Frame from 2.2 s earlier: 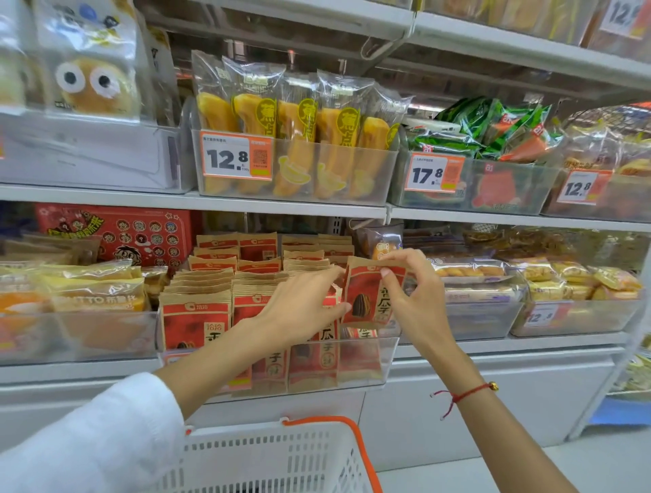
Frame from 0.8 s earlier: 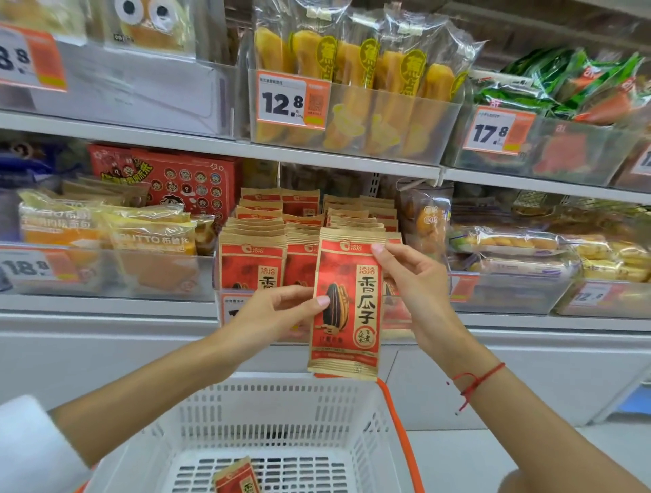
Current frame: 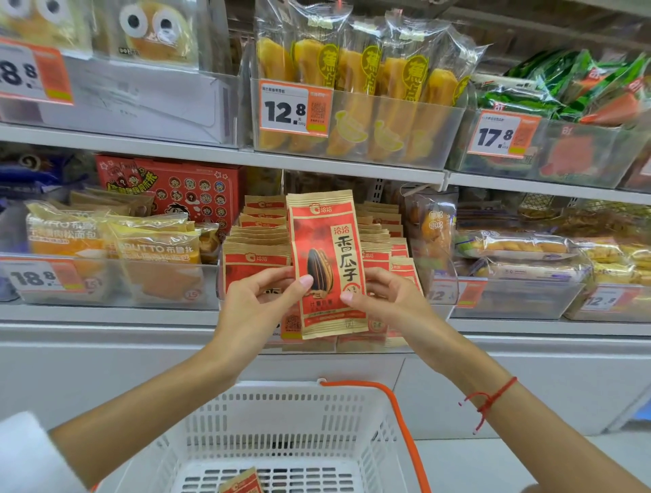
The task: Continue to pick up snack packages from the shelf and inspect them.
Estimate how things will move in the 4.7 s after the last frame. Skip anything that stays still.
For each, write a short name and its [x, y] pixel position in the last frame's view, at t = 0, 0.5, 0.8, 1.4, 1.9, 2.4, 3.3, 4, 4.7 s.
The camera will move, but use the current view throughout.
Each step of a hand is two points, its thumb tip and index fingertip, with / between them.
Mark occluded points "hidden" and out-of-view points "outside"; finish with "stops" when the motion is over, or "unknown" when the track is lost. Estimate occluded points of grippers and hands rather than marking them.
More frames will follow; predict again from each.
red and tan sunflower seed packet: [327, 264] [314, 284] [315, 274] [336, 282] [348, 307] [317, 262] [340, 265] [426, 217] [416, 227]
left hand: [309, 279]/[307, 264] [337, 285]/[311, 257] [336, 274]/[323, 251] [312, 282]/[315, 252] [328, 293]/[328, 268] [293, 256]/[288, 241] [309, 247]/[306, 221] [404, 211]/[393, 207] [391, 184]/[386, 183]
right hand: [339, 293]/[342, 272] [307, 329]/[328, 296] [316, 321]/[334, 270] [346, 272]/[359, 253] [367, 260]/[373, 246] [346, 277]/[351, 249] [370, 284]/[334, 271] [442, 209]/[441, 193] [425, 215]/[433, 210]

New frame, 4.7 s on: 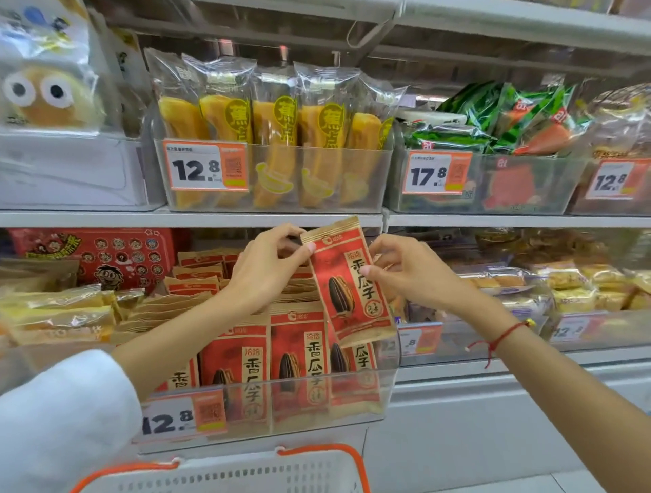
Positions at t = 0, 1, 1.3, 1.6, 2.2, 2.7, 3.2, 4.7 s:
red and tan sunflower seed packet: [348, 283] [361, 364] stops
red and tan sunflower seed packet: hidden hidden hidden hidden [369, 294] [357, 228] [244, 247] [248, 357]
left hand: [315, 239]/[311, 237] [355, 324]/[349, 327] [335, 287]/[329, 282] [352, 318]/[333, 281] [351, 311]/[345, 312] [335, 276]/[319, 259] [238, 300]/[240, 279] [219, 391]/[236, 364]
right hand: [355, 269]/[362, 264] [354, 287]/[349, 295] [353, 321]/[339, 297] [350, 305]/[351, 298] [371, 278]/[369, 272] [378, 200]/[377, 196] [280, 247]/[304, 208] [278, 335]/[277, 318]

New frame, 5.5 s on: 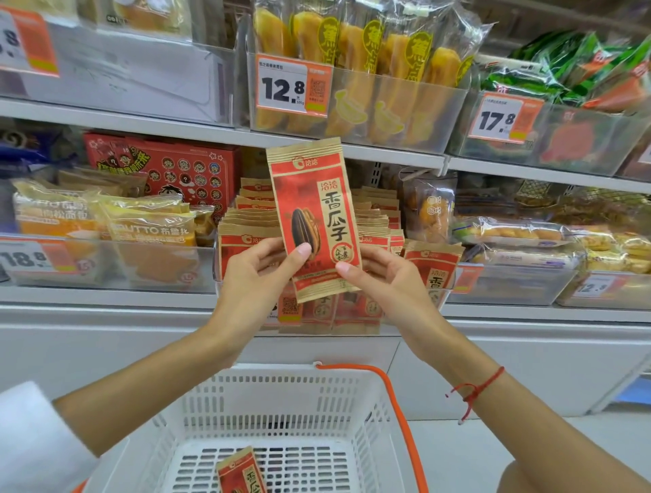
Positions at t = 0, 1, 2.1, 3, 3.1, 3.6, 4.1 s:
red and tan sunflower seed packet: [313, 221] [317, 238] [325, 248] [336, 254] [328, 250] [405, 154] [421, 204]
left hand: [310, 245]/[311, 234] [319, 243]/[313, 226] [309, 252]/[312, 233] [304, 237]/[315, 229] [300, 231]/[307, 225] [379, 160]/[384, 150] [404, 192]/[403, 192]
right hand: [337, 263]/[341, 245] [304, 305]/[347, 229] [344, 264]/[358, 231] [359, 256]/[334, 262] [367, 256]/[337, 252] [440, 173]/[438, 139] [438, 218]/[431, 209]

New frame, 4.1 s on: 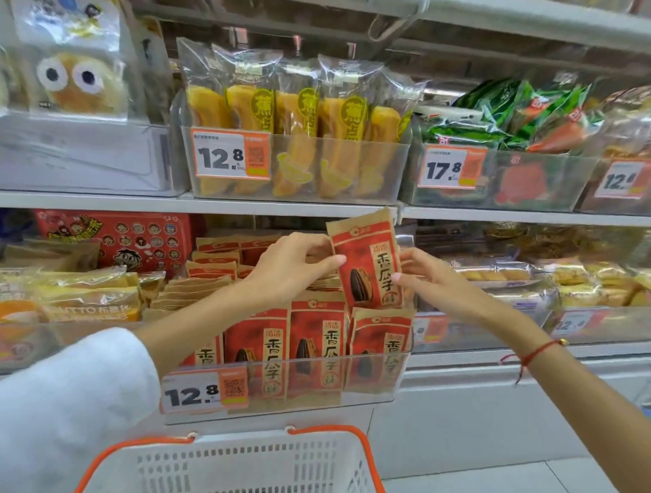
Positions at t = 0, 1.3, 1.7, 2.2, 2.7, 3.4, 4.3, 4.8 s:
red and tan sunflower seed packet: hidden hidden hidden [367, 277] [342, 227] [265, 310] [270, 345] [253, 319]
left hand: [347, 255]/[349, 253] [348, 277]/[351, 266] [358, 290]/[348, 269] [353, 285]/[347, 267] [337, 248]/[332, 224] [251, 329]/[263, 305] [254, 355]/[258, 344] [238, 337]/[235, 320]
right hand: [388, 277]/[381, 267] [359, 271]/[348, 268] [354, 286]/[349, 279] [373, 270]/[369, 267] [370, 204]/[364, 194] [277, 317]/[288, 296] [293, 332]/[288, 324] [275, 365]/[280, 330]

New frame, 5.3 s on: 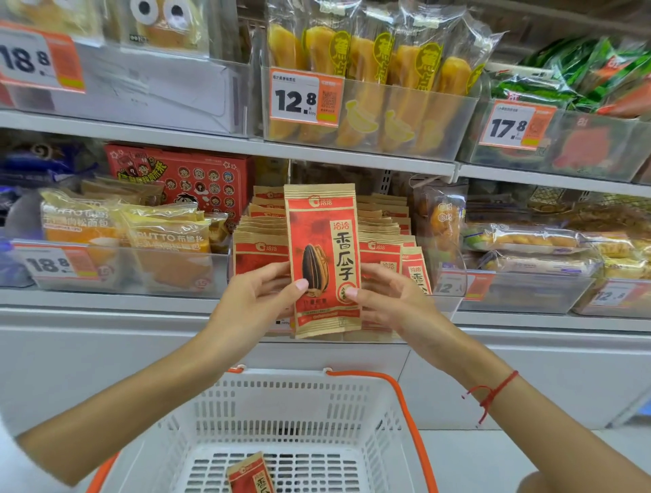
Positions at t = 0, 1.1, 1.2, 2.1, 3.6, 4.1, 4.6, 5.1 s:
red and tan sunflower seed packet: [323, 260] [308, 261] [312, 261] [325, 267] [331, 174] [341, 144] [420, 177] [424, 230]
left hand: [306, 280]/[315, 260] [292, 264]/[289, 247] [291, 267]/[292, 245] [310, 283]/[309, 261] [311, 171]/[303, 148] [322, 141]/[318, 129] [410, 165]/[398, 162] [421, 215]/[408, 228]
right hand: [343, 291]/[340, 265] [304, 304]/[334, 266] [314, 292]/[342, 271] [342, 279]/[355, 239] [422, 237]/[405, 232] [399, 263]/[395, 234] [429, 262]/[433, 255] [430, 269]/[434, 250]

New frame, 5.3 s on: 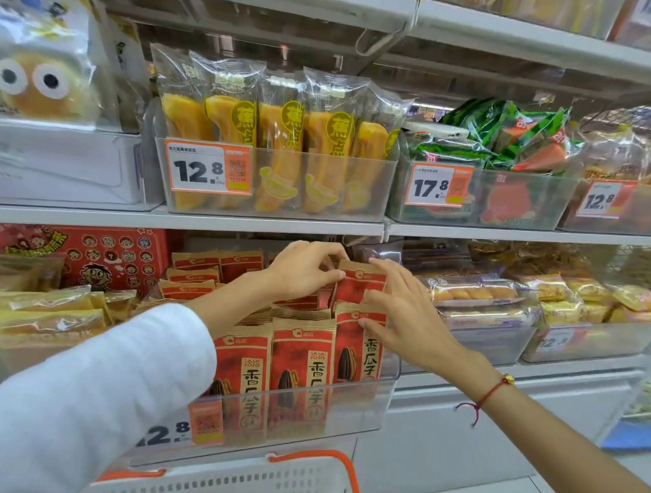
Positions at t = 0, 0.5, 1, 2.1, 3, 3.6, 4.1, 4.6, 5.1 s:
red and tan sunflower seed packet: hidden hidden hidden [347, 245] [253, 315] [249, 368] [252, 403] [240, 380] [209, 342]
left hand: [348, 273]/[348, 269] [337, 287]/[341, 288] [338, 292]/[340, 291] [334, 262]/[333, 247] [230, 331]/[242, 317] [225, 395]/[231, 371] [240, 413]/[246, 395] [221, 392]/[238, 380] [197, 362]/[211, 343]
right hand: [358, 325]/[360, 308] [346, 316]/[348, 297] [344, 281]/[331, 271] [367, 218]/[365, 216] [276, 315]/[276, 306] [265, 345]/[266, 332] [282, 331]/[278, 332] [265, 350]/[268, 330] [225, 393]/[238, 348]

